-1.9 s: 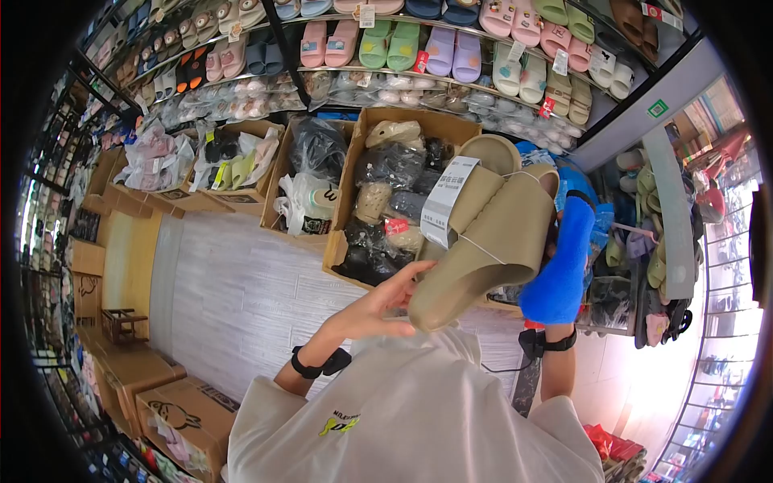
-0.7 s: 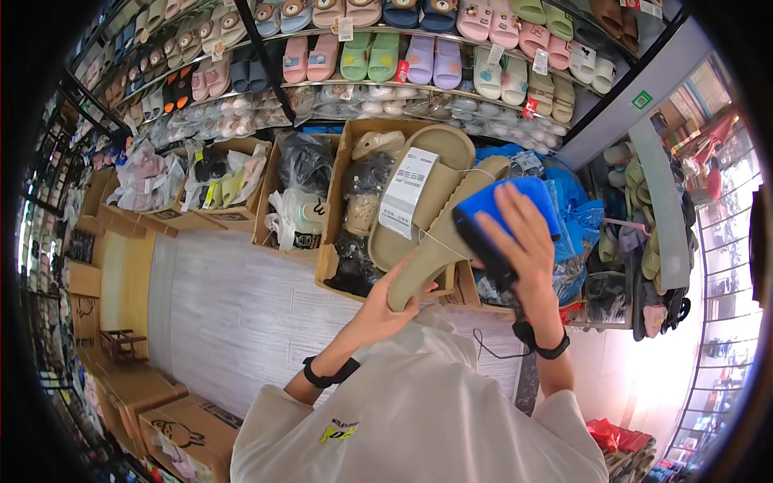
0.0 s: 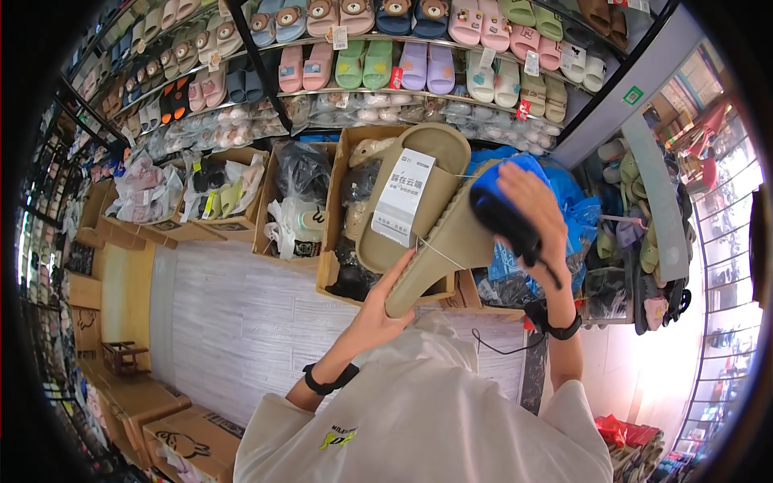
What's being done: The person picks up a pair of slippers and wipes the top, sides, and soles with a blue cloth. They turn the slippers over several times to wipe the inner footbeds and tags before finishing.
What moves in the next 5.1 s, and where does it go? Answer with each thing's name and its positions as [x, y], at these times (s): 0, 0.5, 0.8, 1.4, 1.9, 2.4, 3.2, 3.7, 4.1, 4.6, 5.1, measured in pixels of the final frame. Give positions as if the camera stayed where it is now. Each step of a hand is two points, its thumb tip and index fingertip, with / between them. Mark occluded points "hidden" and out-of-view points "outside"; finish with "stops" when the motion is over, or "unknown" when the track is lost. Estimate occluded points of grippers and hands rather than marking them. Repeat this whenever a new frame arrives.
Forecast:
pair of khaki slippers with tag: [432, 215] [426, 206] [439, 211] [455, 222] [445, 223] [465, 220] [441, 160] [442, 179] [474, 202] [539, 223] [572, 235]
blue cloth with black trim: [507, 205] [460, 252] [441, 281] [555, 191] [467, 271] [488, 259] [486, 165] [438, 247] [525, 228] [572, 266] [635, 251]
left hand: [412, 309]/[412, 253] [413, 306]/[409, 252] [418, 313]/[415, 264] [421, 313]/[431, 258] [425, 316]/[426, 267] [436, 307]/[445, 258] [423, 248]/[427, 191] [433, 271]/[425, 218] [448, 291]/[461, 233] [506, 307]/[514, 259] [546, 314]/[562, 264]
right hand: [492, 230]/[502, 182] [452, 282]/[428, 258] [440, 308]/[410, 293] [561, 194]/[559, 175] [456, 303]/[436, 278] [483, 281]/[465, 258] [470, 203]/[461, 165] [443, 280]/[410, 261] [506, 264]/[503, 225] [552, 299]/[553, 263] [622, 271]/[628, 244]

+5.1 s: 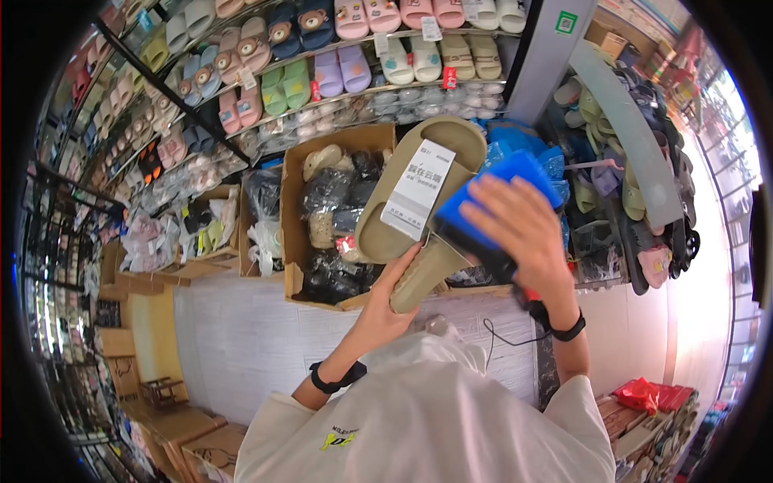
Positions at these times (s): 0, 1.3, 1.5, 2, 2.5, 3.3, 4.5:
pair of khaki slippers with tag: [430, 208] [435, 210] [440, 213] [428, 233] [421, 226] [444, 240] [445, 243]
blue cloth with black trim: [498, 210] [484, 261] [434, 317] [505, 246] [449, 295] [542, 220] [514, 268]
left hand: [414, 303]/[417, 245] [430, 305]/[423, 248] [427, 295]/[413, 248] [415, 328]/[413, 272] [419, 322]/[405, 267] [414, 331]/[420, 278] [422, 333]/[423, 298]
right hand: [486, 242]/[470, 205] [469, 294]/[453, 266] [437, 340]/[406, 335] [494, 263]/[499, 221] [446, 327]/[418, 309] [534, 234]/[543, 200] [487, 310]/[505, 253]

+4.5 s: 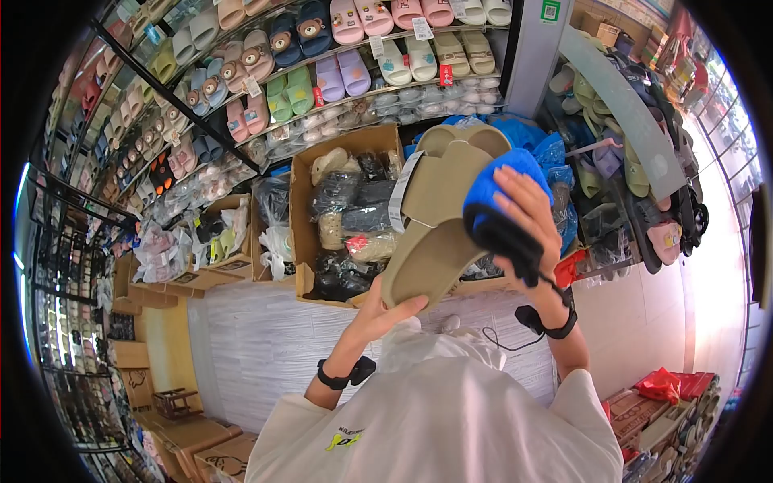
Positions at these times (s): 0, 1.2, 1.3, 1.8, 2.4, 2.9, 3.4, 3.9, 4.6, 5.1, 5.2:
pair of khaki slippers with tag: [442, 208] [450, 233] [443, 229] [446, 221] [458, 199] [461, 206] [459, 192] [463, 206] [465, 194] [411, 191] [400, 181]
blue cloth with black trim: [505, 208] [499, 196] [489, 207] [507, 193] [464, 265] [536, 203] [453, 296] [535, 212] [454, 291] [476, 177] [457, 160]
left hand: [425, 300]/[425, 266] [418, 293]/[422, 259] [418, 291]/[422, 256] [406, 294]/[411, 253] [401, 286]/[418, 254] [416, 284]/[428, 248] [426, 279]/[426, 245] [434, 296]/[430, 238] [391, 236]/[412, 226] [360, 242]/[377, 227] [350, 232]/[368, 217]
right hand: [484, 254]/[494, 193] [477, 227]/[481, 177] [466, 249]/[466, 196] [486, 228]/[494, 179] [462, 286]/[438, 282] [516, 231]/[531, 185] [447, 315]/[425, 318] [508, 258]/[525, 216] [447, 309]/[425, 307] [446, 223]/[458, 179] [425, 200]/[447, 149]

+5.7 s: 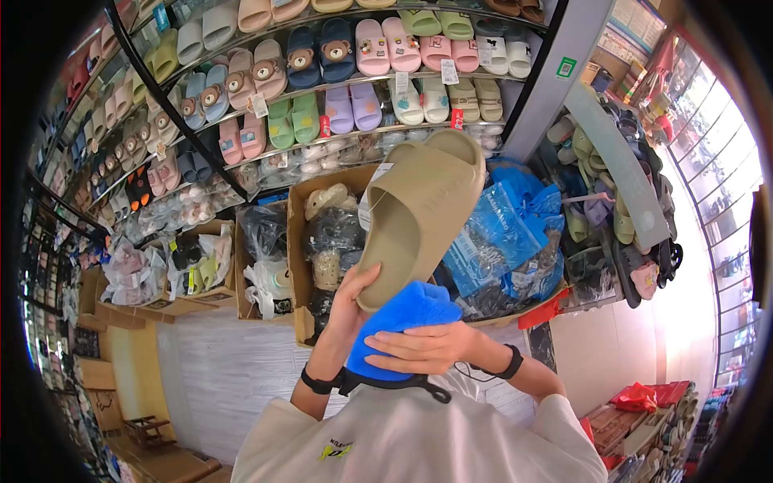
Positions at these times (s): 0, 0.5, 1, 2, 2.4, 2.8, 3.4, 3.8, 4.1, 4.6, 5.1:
pair of khaki slippers with tag: [420, 213] [383, 239] [344, 255] [354, 278] [367, 296] [371, 289] [357, 281] [353, 275] [339, 257] [347, 268] [335, 251]
blue cloth with black trim: [401, 333] [431, 259] [359, 341] [373, 359] [453, 269] [425, 264] [387, 295] [400, 274] [347, 351] [393, 294] [351, 343]
left hand: [373, 267]/[389, 255] [343, 288]/[361, 270] [318, 309]/[334, 292] [314, 339]/[326, 315] [337, 355]/[335, 314] [351, 350]/[335, 311] [342, 335]/[332, 299] [330, 328]/[328, 296] [315, 319]/[319, 290] [322, 325]/[325, 293] [315, 308]/[322, 282]
right hand: [401, 347]/[374, 349] [397, 296]/[413, 253] [361, 364]/[334, 358] [373, 382]/[348, 378] [441, 279]/[451, 239] [400, 282]/[413, 233] [380, 323]/[366, 298] [376, 309]/[384, 265] [353, 364]/[328, 369] [382, 316]/[369, 312] [351, 358]/[328, 361]

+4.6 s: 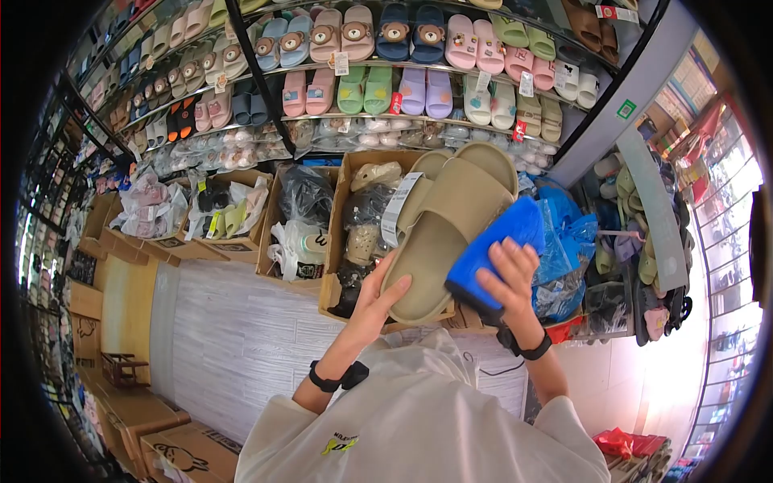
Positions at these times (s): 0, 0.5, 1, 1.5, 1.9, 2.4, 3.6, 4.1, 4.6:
pair of khaki slippers with tag: [447, 225] [435, 207] [441, 230] [438, 218] [439, 225] [448, 234] [455, 261] [465, 254] [464, 263]
blue cloth with black trim: [495, 256] [432, 303] [501, 245] [441, 297] [488, 259] [516, 237] [515, 296] [527, 297] [520, 305]
left hand: [408, 278]/[411, 248] [403, 258]/[407, 236] [393, 276]/[407, 258] [387, 268]/[403, 256] [391, 276]/[404, 257] [405, 285]/[406, 253] [413, 302]/[416, 272] [415, 284]/[430, 264] [427, 273]/[436, 246]
right hand: [474, 279]/[472, 269] [426, 320]/[405, 318] [477, 271]/[476, 260] [433, 315]/[413, 317] [463, 284]/[460, 276] [484, 269]/[510, 228] [537, 259]/[511, 248] [558, 265]/[532, 255] [543, 280]/[518, 256]

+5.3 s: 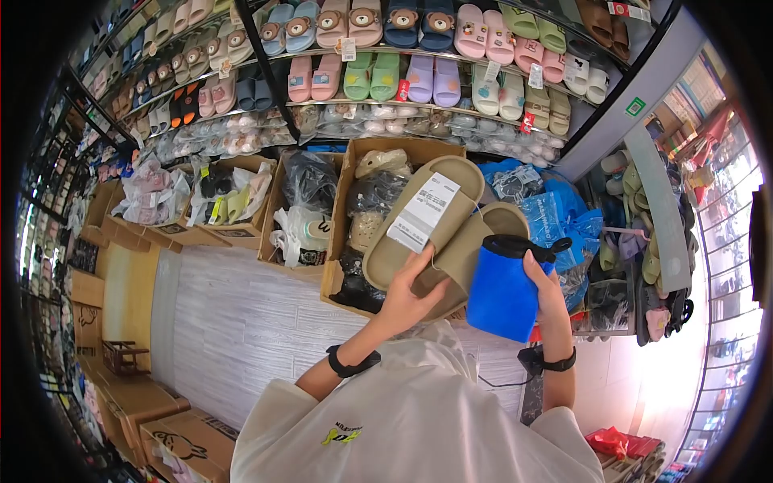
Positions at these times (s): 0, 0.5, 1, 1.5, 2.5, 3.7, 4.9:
pair of khaki slippers with tag: [444, 239] [435, 247] [429, 249] [441, 261] [418, 246] [480, 240] hidden
blue cloth with black trim: [507, 287] [487, 305] [481, 315] [477, 323] [472, 314] [531, 249] [582, 207]
left hand: [442, 284]/[431, 242] [430, 269]/[411, 235] [426, 269]/[412, 240] [436, 272]/[428, 247] [417, 264]/[411, 240] [461, 252]/[476, 244] unknown
right hand: [524, 254]/[508, 249] [500, 280]/[487, 268] [491, 301]/[479, 278] [483, 312]/[476, 285] [479, 299]/[470, 283] [503, 274]/[520, 246] [576, 225]/[577, 217]

